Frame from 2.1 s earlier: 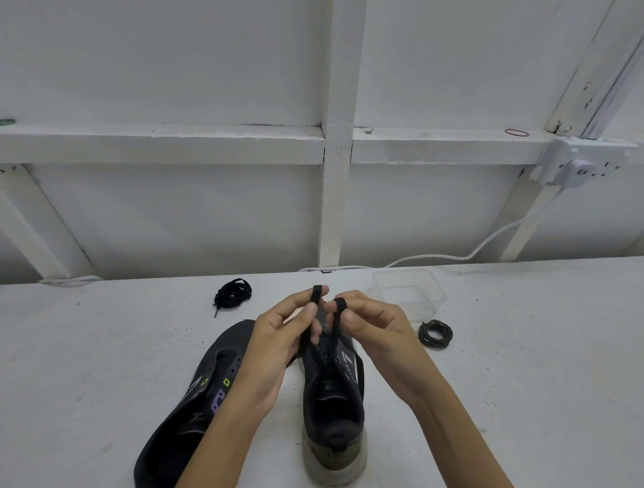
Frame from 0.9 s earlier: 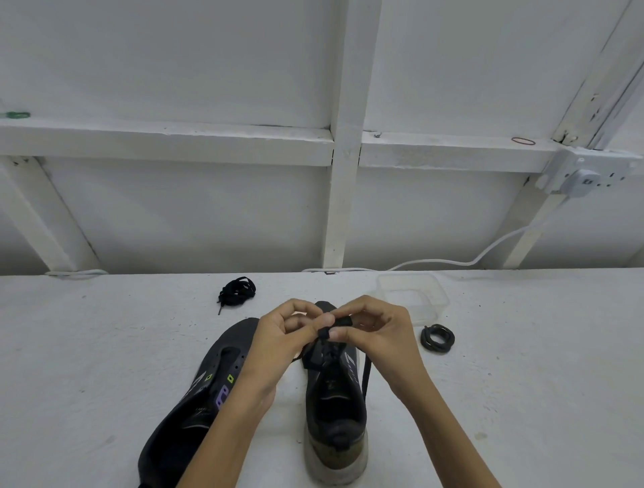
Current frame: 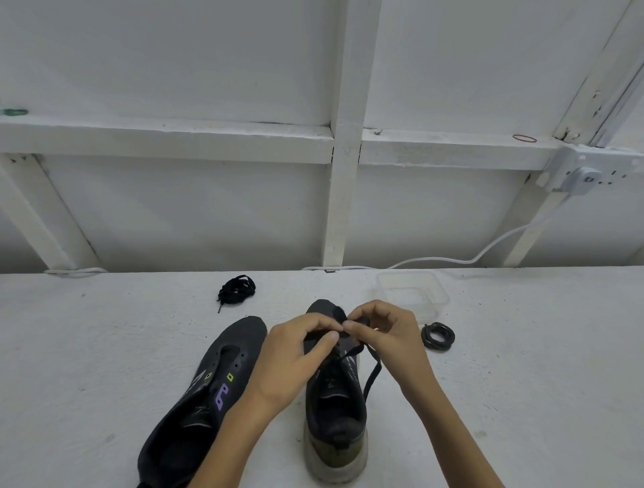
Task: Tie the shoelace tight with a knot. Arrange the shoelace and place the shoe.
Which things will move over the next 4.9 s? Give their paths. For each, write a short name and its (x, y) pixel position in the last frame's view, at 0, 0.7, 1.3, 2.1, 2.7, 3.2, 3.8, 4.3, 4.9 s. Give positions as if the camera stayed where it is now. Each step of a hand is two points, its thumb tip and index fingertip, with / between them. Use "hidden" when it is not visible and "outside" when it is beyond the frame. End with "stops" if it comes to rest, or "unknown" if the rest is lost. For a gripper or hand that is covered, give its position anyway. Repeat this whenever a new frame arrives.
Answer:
black sneaker: (335, 390) (335, 390) (335, 390) (333, 389) (370, 380) stops
black sneaker with purple and yellow eyelets: (204, 401) (204, 401) (204, 401) (204, 401) (204, 401) (226, 403) (239, 388) stops
flat black shoelace: (342, 344) (348, 347) (333, 362) (332, 354) stops
flat black shoelace: (236, 290) (236, 290) (236, 290) (236, 290) (236, 290) (236, 290) (239, 288) (237, 276) (247, 273)
left hand: (335, 333)/(346, 328) (346, 341)/(344, 324) (243, 348)/(245, 346) (326, 353)/(311, 335) (287, 340)/(283, 317) (217, 365)/(214, 353) (227, 280)/(221, 277) (211, 299)/(214, 299) (147, 285)/(151, 290)
right hand: (344, 324)/(348, 321) (346, 325)/(338, 338) (405, 368)/(405, 374) (341, 341)/(343, 329) (381, 335)/(391, 305) (223, 363)/(249, 334) (250, 265)/(238, 254) (278, 254)/(273, 254) (330, 265)/(325, 267)

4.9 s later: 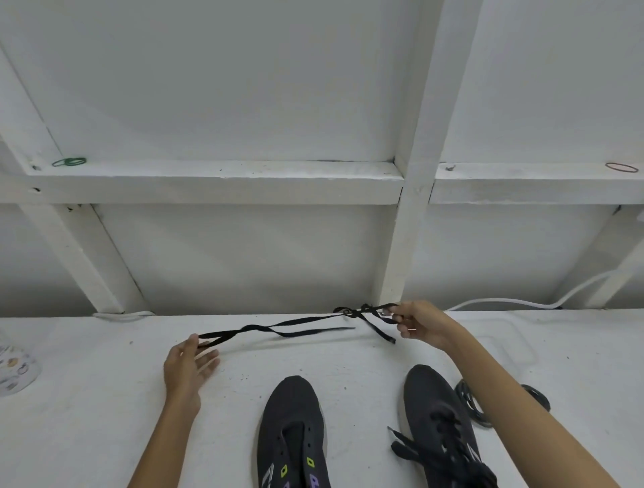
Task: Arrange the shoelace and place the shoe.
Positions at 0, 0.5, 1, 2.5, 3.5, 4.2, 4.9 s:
flat black shoelace: (302, 323) (298, 345) (322, 338) (325, 309) (353, 319) (362, 324) (363, 331)
left hand: (198, 336)/(201, 341) (192, 344)/(197, 355) (290, 309)/(293, 302) (229, 314)/(232, 318) (248, 441)/(254, 440) (277, 437)/(285, 433) (301, 438)/(320, 440)
right hand: (392, 312)/(387, 315) (389, 366)/(392, 371) (388, 342)/(388, 338) (343, 318)/(352, 319) (427, 411)/(422, 407) (375, 420)/(374, 422) (345, 422)/(342, 424)

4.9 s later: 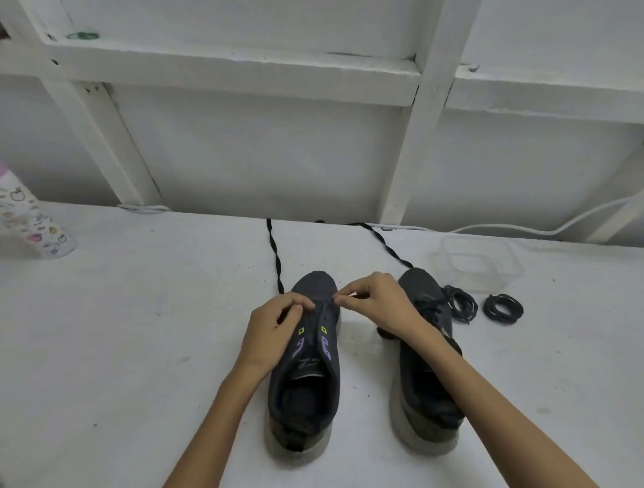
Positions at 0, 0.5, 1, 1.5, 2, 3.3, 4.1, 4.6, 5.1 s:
flat black shoelace: (360, 225) (361, 228) (363, 229) (370, 244) stops
left hand: (297, 305)/(313, 307) (319, 313)/(323, 308) (321, 313)/(326, 312) (304, 306)/(306, 308) (280, 297)/(289, 303) (300, 311)/(306, 307) (315, 319)/(307, 299) (300, 310)/(309, 296) (315, 309)/(317, 299)
right hand: (336, 296)/(332, 299) (341, 304)/(340, 307) (319, 307)/(324, 301) (320, 310)/(316, 302) (307, 309)/(305, 304) (311, 311)/(308, 307) (312, 308)/(309, 310) (314, 304)/(316, 305) (318, 298)/(321, 298)

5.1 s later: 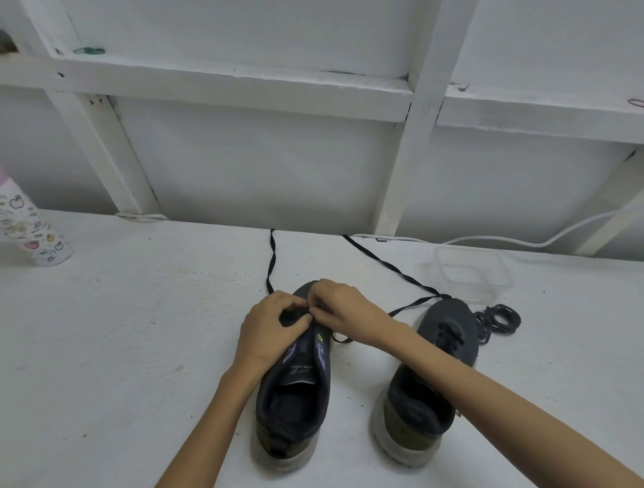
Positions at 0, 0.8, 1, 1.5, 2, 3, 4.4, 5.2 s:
flat black shoelace: (366, 252) (367, 252) (372, 256) (362, 243) (360, 265) (360, 263) (316, 269) (320, 225)
left hand: (309, 317)/(312, 308) (323, 309)/(318, 306) (317, 307)/(319, 303) (318, 307)/(319, 303) (317, 308)/(318, 303) (330, 313)/(326, 303) (327, 296)/(332, 295) (338, 310)/(331, 302)
right hand: (313, 307)/(316, 306) (323, 291)/(324, 293) (384, 274)/(388, 270) (390, 214)/(387, 213) (388, 262)/(376, 263) (317, 297)/(310, 299) (305, 281)/(318, 295) (336, 141)/(339, 146)

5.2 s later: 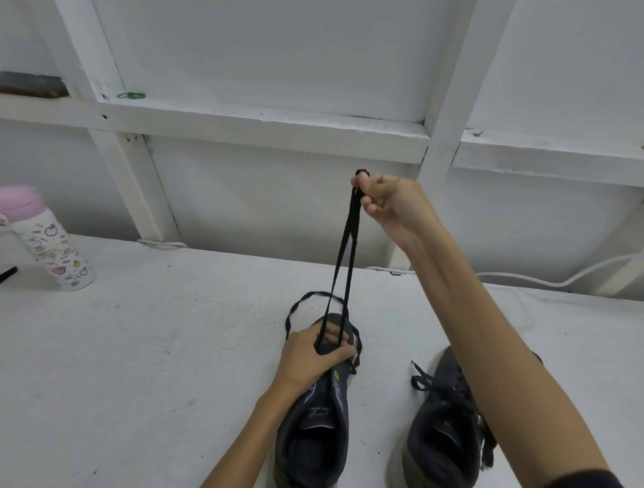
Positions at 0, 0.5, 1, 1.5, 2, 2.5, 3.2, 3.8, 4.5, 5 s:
flat black shoelace: (342, 267) (323, 296) (340, 277) (343, 319) (336, 301) (336, 287) (329, 280) (328, 289) (331, 298) (334, 300)
left hand: (354, 348)/(347, 339) (343, 329)/(348, 336) (343, 332)/(348, 339) (341, 327)/(345, 325) (350, 353)/(340, 321) (347, 362)/(340, 321) (349, 362)/(344, 332) (348, 357)/(336, 321) (333, 326)/(331, 326) (333, 315)/(339, 305)
right hand: (358, 184)/(361, 190) (354, 306)/(364, 309) (380, 243)/(372, 244) (369, 311)/(369, 304) (327, 321)/(329, 329) (335, 251)/(333, 256) (344, 236)/(349, 248) (318, 317)/(341, 322) (325, 283)/(336, 290) (355, 306)/(353, 289)

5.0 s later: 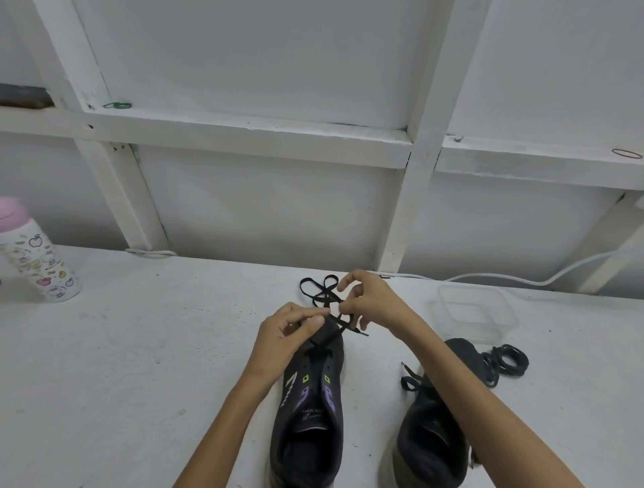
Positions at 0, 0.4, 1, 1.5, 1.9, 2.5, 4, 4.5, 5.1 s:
flat black shoelace: (323, 304) (317, 344) (315, 358) (312, 360) (315, 356) (308, 355) (305, 355) (308, 356) (305, 351)
left hand: (321, 318)/(328, 308) (197, 312)/(193, 301) (237, 312)/(235, 293) (281, 291)/(284, 295) (285, 356)/(293, 353) (292, 368)/(297, 366) (295, 365)/(300, 366) (305, 362)/(308, 364) (307, 370)/(312, 357)
right hand: (344, 309)/(341, 292) (422, 300)/(412, 288) (381, 305)/(376, 293) (333, 297)/(333, 300) (342, 359)/(340, 363) (332, 357)/(343, 361) (317, 357)/(317, 358) (306, 370)/(304, 360) (315, 364)/(322, 364)

